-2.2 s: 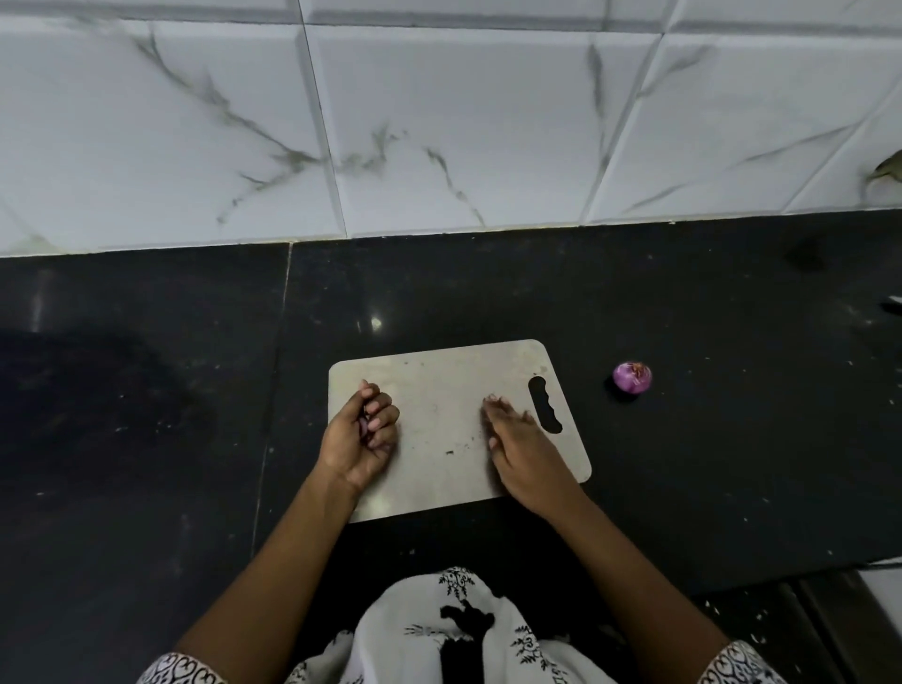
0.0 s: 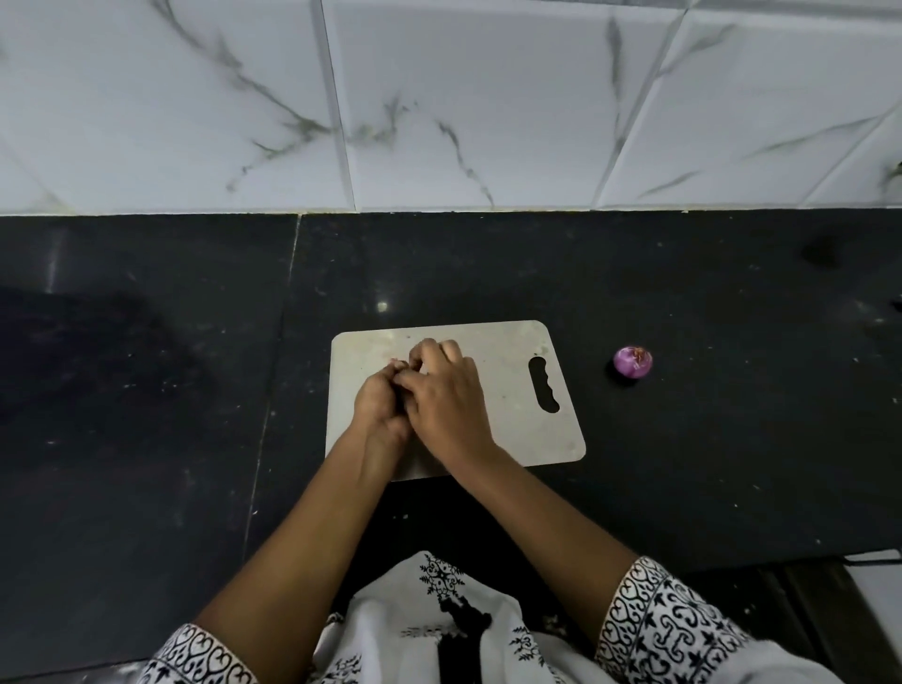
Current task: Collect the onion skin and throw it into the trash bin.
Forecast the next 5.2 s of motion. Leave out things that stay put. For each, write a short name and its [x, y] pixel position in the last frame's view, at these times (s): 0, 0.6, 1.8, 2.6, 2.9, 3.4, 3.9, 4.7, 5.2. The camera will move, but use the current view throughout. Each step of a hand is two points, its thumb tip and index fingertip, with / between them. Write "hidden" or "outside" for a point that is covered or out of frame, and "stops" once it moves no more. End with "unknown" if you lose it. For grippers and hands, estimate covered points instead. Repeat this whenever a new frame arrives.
bunch of reddish onion skins: [400, 395] [378, 404] [393, 401] [552, 423] [671, 582] outside [570, 651] stops
left hand: [401, 369]/[416, 364] [372, 370]/[376, 377] [376, 365]/[385, 366] [586, 395]/[605, 372] [745, 555]/[815, 585] [635, 679]/outside [578, 661]/[575, 663] [583, 645]/[603, 674] unknown
right hand: [403, 377]/[397, 377] [459, 417]/[457, 404] [491, 411]/[488, 397] [618, 399]/[598, 386] [812, 612]/[793, 596] outside outside [607, 676]/[618, 670] outside/[611, 661]

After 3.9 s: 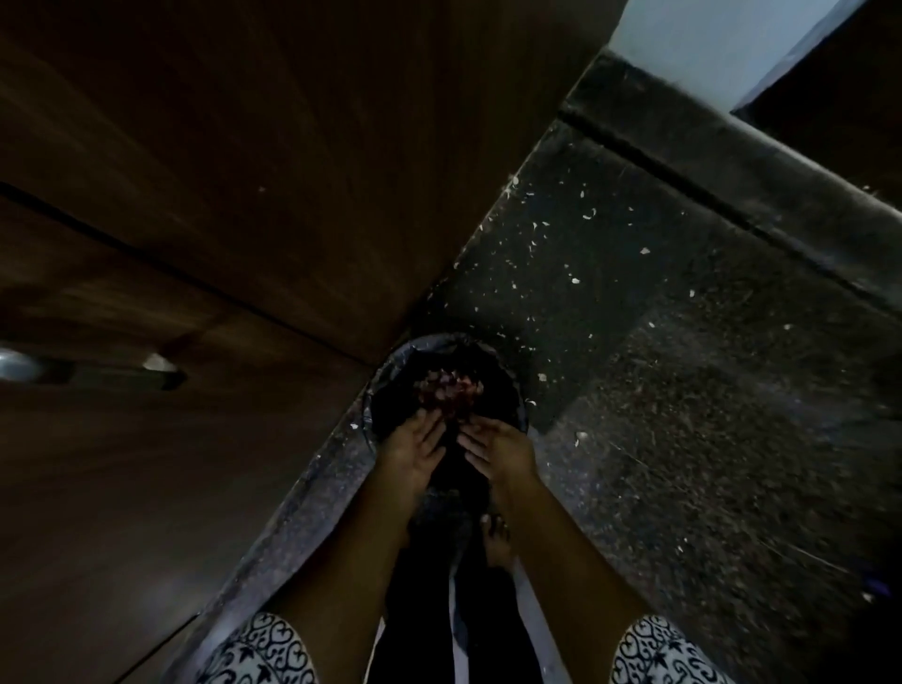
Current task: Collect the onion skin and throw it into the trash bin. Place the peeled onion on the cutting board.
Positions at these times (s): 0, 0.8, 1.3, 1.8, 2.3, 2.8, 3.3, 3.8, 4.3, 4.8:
left hand: [418, 415]/[428, 414] [381, 410]/[442, 403] unknown
right hand: [484, 433]/[469, 426] [455, 397]/[472, 375] [472, 385]/[434, 386] [477, 419]/[474, 419] [309, 609]/[252, 337] unknown

